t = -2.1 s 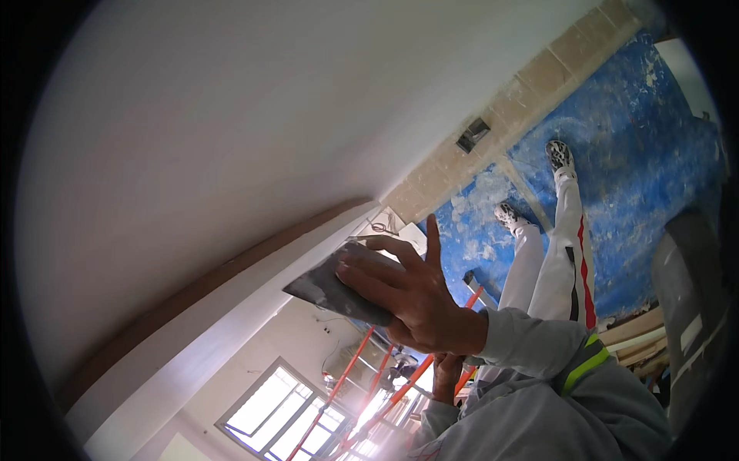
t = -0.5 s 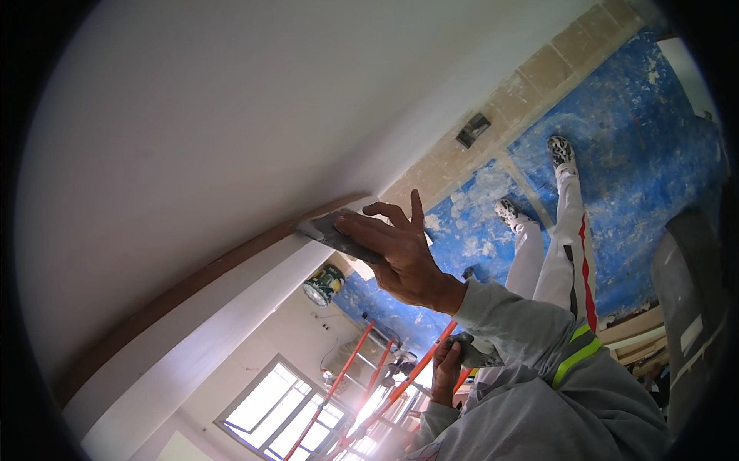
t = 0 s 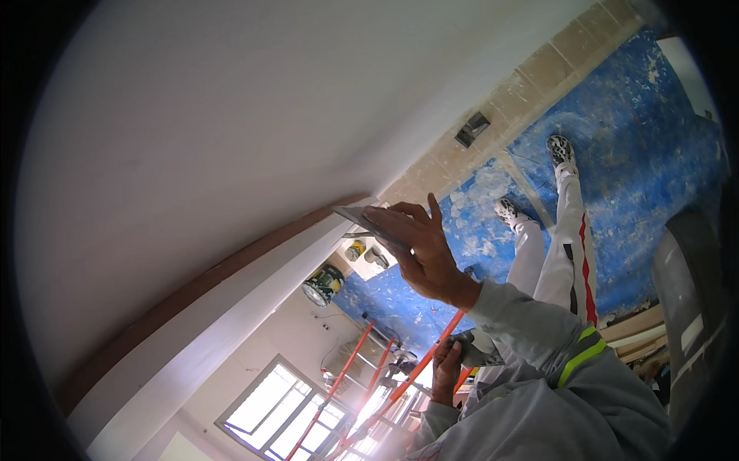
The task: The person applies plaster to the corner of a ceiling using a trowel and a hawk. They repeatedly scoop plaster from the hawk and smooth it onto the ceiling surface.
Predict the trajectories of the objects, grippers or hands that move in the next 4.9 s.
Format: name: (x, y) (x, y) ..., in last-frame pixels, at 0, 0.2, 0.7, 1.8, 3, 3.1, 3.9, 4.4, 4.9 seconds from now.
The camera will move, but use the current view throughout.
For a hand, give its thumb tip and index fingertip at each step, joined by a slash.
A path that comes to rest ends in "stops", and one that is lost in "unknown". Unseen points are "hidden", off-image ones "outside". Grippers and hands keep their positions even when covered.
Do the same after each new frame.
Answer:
rectangular metal plaster scraper: (369, 226) (359, 225) (371, 248) (329, 253) (357, 223) (355, 226) (486, 232) (423, 355) (431, 230)
metal scraper loaded with plaster: (477, 349) (476, 350) (474, 350) (475, 351) (475, 351) (474, 352) (473, 327) (428, 355) (431, 382)
left hand: (456, 344)/(462, 337) (455, 345)/(462, 339) (456, 345)/(462, 338) (457, 343)/(461, 337) (455, 347)/(463, 339) (455, 347)/(463, 339) (448, 335)/(453, 319) (404, 364)/(403, 336) (403, 388)/(395, 365)
right hand: (386, 243)/(369, 216) (375, 239)/(359, 214) (393, 259)/(370, 239) (364, 272)/(331, 241) (379, 235)/(359, 213) (376, 235)/(356, 215) (490, 249)/(487, 247) (482, 360)/(409, 376) (437, 233)/(439, 227)

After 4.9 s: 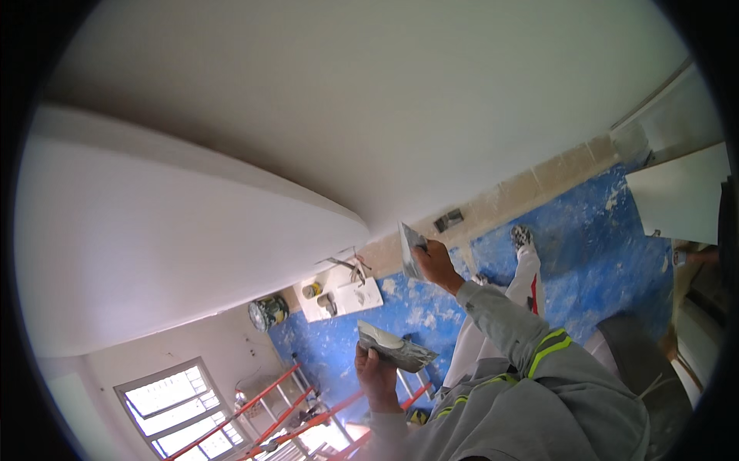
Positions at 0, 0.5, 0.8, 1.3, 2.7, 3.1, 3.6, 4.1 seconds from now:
rectangular metal plaster scraper: (412, 251) (403, 292) (398, 293) (386, 237) (369, 237) (371, 253) (363, 240) (351, 224)
metal scraper loaded with plaster: (395, 348) (359, 295) (376, 324) (425, 351) (429, 356) (430, 357) (431, 359) (436, 356)
left hand: (372, 348)/(369, 331) (352, 318)/(341, 305) (381, 328)/(376, 314) (407, 357)/(407, 350) (410, 357)/(414, 357) (410, 359)/(414, 358) (412, 362)/(414, 358) (416, 358)/(420, 353)
right hand: (416, 253)/(417, 252) (410, 284)/(399, 271) (405, 294)/(397, 275) (391, 243)/(388, 232) (378, 256)/(373, 228) (385, 268)/(376, 243) (377, 257)/(369, 233) (369, 247)/(360, 217)

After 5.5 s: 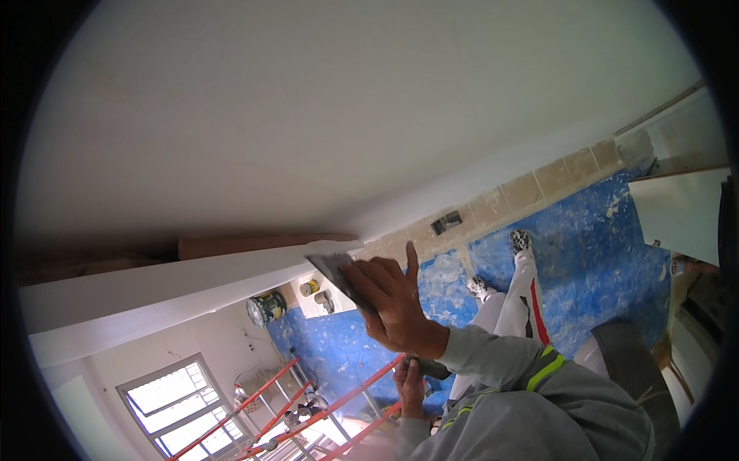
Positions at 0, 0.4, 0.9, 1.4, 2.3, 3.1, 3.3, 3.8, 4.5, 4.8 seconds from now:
rectangular metal plaster scraper: (338, 277) (332, 263) (342, 281) (365, 339) (478, 298) (366, 269) (350, 261) (324, 259) (336, 285) (296, 261)
metal scraper loaded with plaster: (428, 368) (428, 362) (432, 367) (402, 359) (362, 341) (428, 346) stops
left hand: (412, 363)/(414, 353) (412, 359)/(414, 352) (412, 359)/(414, 352) (407, 360)/(406, 348) (356, 364)/(348, 349) (409, 359)/(406, 347) (411, 357)/(409, 346) (415, 353)/(417, 344) stops
right hand: (358, 301)/(347, 270) (353, 287)/(342, 251) (365, 310)/(350, 271) (386, 346)/(376, 324) (487, 281)/(470, 275) (387, 285)/(374, 266) (369, 280)/(355, 252) (346, 281)/(334, 253) (366, 302)/(343, 270) (330, 288)/(309, 247)

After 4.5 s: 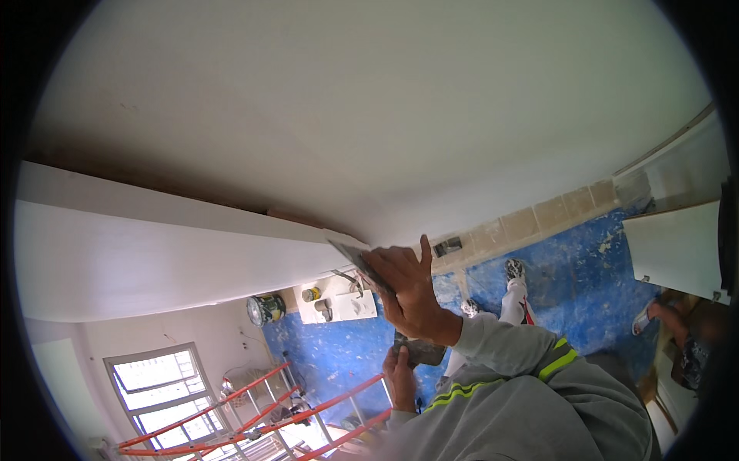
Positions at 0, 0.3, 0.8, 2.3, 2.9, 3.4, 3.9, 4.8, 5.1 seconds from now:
rectangular metal plaster scraper: (359, 264) (335, 240) (342, 251) (295, 244) (402, 323) (454, 281) (459, 294) (319, 236) (304, 236)
metal scraper loaded with plaster: (419, 349) (422, 347) (423, 351) (423, 352) (397, 345) (390, 350) (382, 311) (434, 337) (426, 338)
left hand: (403, 348)/(408, 342) (404, 347)/(410, 342) (405, 344)/(410, 340) (405, 344)/(408, 338) (380, 345)/(384, 330) (367, 355)/(357, 337) (380, 335)/(372, 322) (429, 336)/(427, 328) (424, 337)/(421, 327)
right hand: (379, 280)/(366, 253) (356, 264)/(346, 232) (365, 286)/(352, 240) (317, 277)/(309, 228) (439, 327)/(396, 313) (455, 276)/(451, 278) (467, 282)/(452, 279) (353, 277)/(329, 231) (334, 268)/(317, 227)

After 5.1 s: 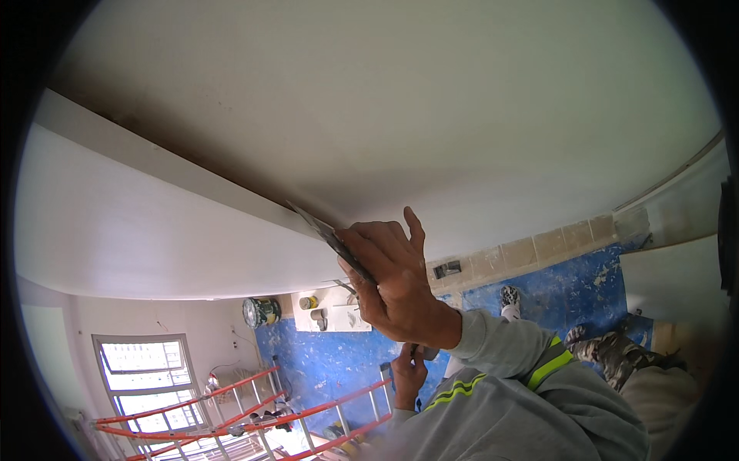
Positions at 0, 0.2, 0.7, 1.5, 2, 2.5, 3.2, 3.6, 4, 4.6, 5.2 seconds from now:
rectangular metal plaster scraper: (331, 240) (327, 240) (335, 295) (314, 260) (362, 247) (342, 261) (362, 243) (360, 272) (399, 327) (408, 265) (387, 262)
metal scraper loaded with plaster: (420, 350) (420, 352) hidden hidden (425, 354) (420, 362) (413, 363) (407, 373) (396, 348) (386, 362) (399, 381)
left hand: (419, 350)/(417, 340) (420, 349)/(417, 340) (416, 349)/(414, 343) (416, 355)/(415, 350) (416, 352)/(414, 348) (412, 356)/(411, 352) (405, 363)/(403, 359) (400, 366)/(399, 361) (375, 351)/(386, 340) (368, 362)/(365, 351) (379, 384)/(375, 373)
right hand: (353, 270)/(344, 233) (355, 279)/(341, 232) (364, 310)/(348, 270) (336, 300)/(326, 254) (373, 276)/(362, 235) (356, 292)/(350, 252) (377, 266)/(375, 238) (372, 306)/(367, 267) (425, 339)/(396, 324) (415, 271)/(418, 272) (399, 273)/(397, 268)

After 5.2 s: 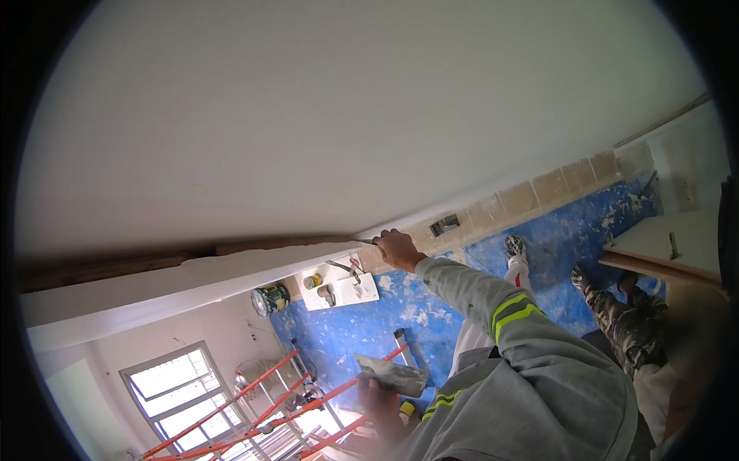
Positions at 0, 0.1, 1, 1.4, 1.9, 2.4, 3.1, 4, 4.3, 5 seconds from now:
rectangular metal plaster scraper: (367, 241) (369, 241) (348, 248) (327, 253) (296, 258) (257, 269) (259, 307) (449, 316) (414, 329) (437, 277)
metal scraper loaded with plaster: (393, 376) (395, 375) (421, 352) (432, 336) (427, 306) (439, 296) (426, 285) (333, 338) (383, 342) (408, 360)
left hand: (372, 382)/(367, 370) (375, 379)/(371, 368) (402, 359)/(398, 349) (411, 343)/(410, 335) (405, 306)/(405, 299) (413, 302)/(415, 292) (395, 298)/(392, 282) (331, 358)/(326, 340) (378, 366)/(371, 355) (369, 371)/(363, 343)
right hand: (383, 250)/(380, 246) (384, 250)/(381, 245) (369, 266)/(360, 254) (357, 272)/(342, 257) (335, 274)/(308, 262) (299, 284)/(268, 275) (238, 303)/(227, 242) (448, 306)/(440, 286) (419, 325)/(409, 305) (456, 290)/(441, 273)

